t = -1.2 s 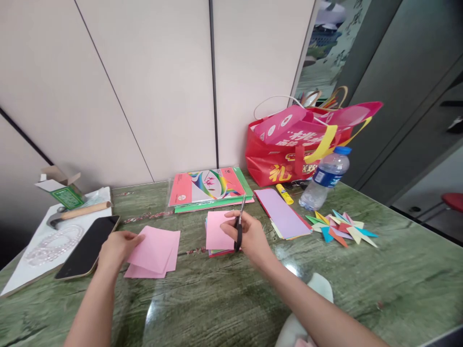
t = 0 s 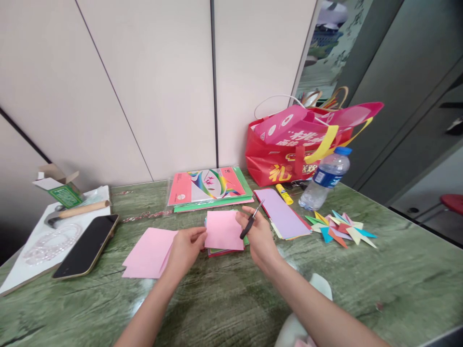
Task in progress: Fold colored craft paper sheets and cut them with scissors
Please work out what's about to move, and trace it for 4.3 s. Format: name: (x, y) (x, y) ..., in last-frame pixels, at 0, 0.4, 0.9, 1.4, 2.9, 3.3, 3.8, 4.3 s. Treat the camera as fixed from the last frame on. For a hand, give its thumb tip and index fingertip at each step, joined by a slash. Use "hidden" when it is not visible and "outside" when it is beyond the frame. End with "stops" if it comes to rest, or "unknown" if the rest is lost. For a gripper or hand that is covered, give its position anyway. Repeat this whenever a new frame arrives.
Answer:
black-handled scissors: (250, 221) (251, 220) (254, 220) (255, 219) (235, 234) (213, 269) (214, 266) (215, 263)
creased pink paper sheet: (224, 230) (224, 230) (223, 221) (221, 216) (188, 212) (170, 206) (180, 216) (183, 220)
left hand: (210, 234)/(212, 232) (212, 237)/(209, 227) (214, 236)/(209, 221) (215, 237)/(206, 212) (193, 219)/(187, 207) (186, 214)/(179, 204) (193, 225)/(187, 218) (197, 230)/(193, 222)
right hand: (237, 214)/(244, 209) (238, 214)/(246, 209) (238, 218)/(250, 207) (238, 214)/(250, 205) (229, 230)/(230, 212) (199, 275)/(195, 267) (196, 283)/(199, 263) (197, 279)/(199, 259)

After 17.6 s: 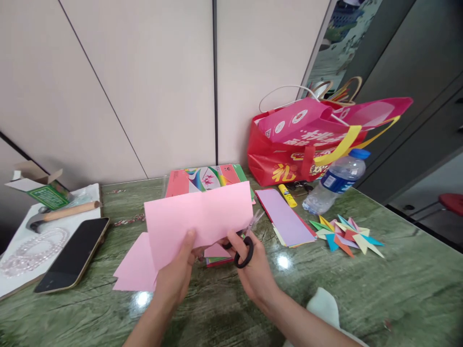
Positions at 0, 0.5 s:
black-handled scissors: (245, 241) (212, 276)
creased pink paper sheet: (199, 220) (172, 219)
left hand: (195, 228)/(189, 216) (184, 224)/(177, 209)
right hand: (229, 233)/(229, 229) (195, 299)/(194, 278)

